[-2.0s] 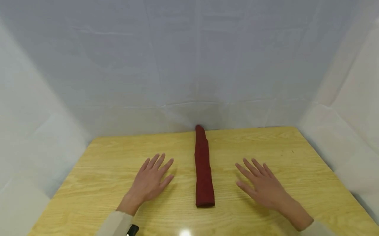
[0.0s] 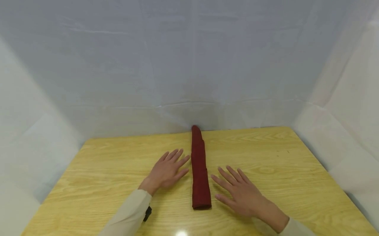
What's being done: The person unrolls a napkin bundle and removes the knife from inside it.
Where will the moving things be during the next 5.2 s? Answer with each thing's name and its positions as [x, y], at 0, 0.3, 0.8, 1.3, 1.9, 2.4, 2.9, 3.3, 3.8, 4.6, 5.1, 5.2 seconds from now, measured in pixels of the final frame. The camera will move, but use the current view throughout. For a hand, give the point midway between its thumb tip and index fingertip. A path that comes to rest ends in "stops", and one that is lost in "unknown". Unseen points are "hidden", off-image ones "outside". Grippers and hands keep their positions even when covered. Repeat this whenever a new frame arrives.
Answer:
left hand: [184, 161] [189, 160] [194, 159] unknown

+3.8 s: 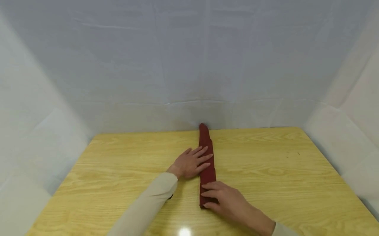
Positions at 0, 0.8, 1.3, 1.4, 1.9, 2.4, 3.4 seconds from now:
right hand: [198, 197] [200, 197] [199, 196] [198, 195] [197, 195] [198, 192] [205, 190]

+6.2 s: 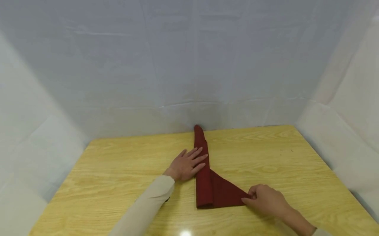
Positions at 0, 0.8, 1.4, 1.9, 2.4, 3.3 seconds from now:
right hand: [240, 199] [234, 190] [227, 187] [226, 190] unknown

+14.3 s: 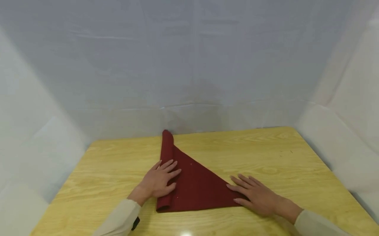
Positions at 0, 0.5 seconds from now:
left hand: [174, 174] [165, 174]

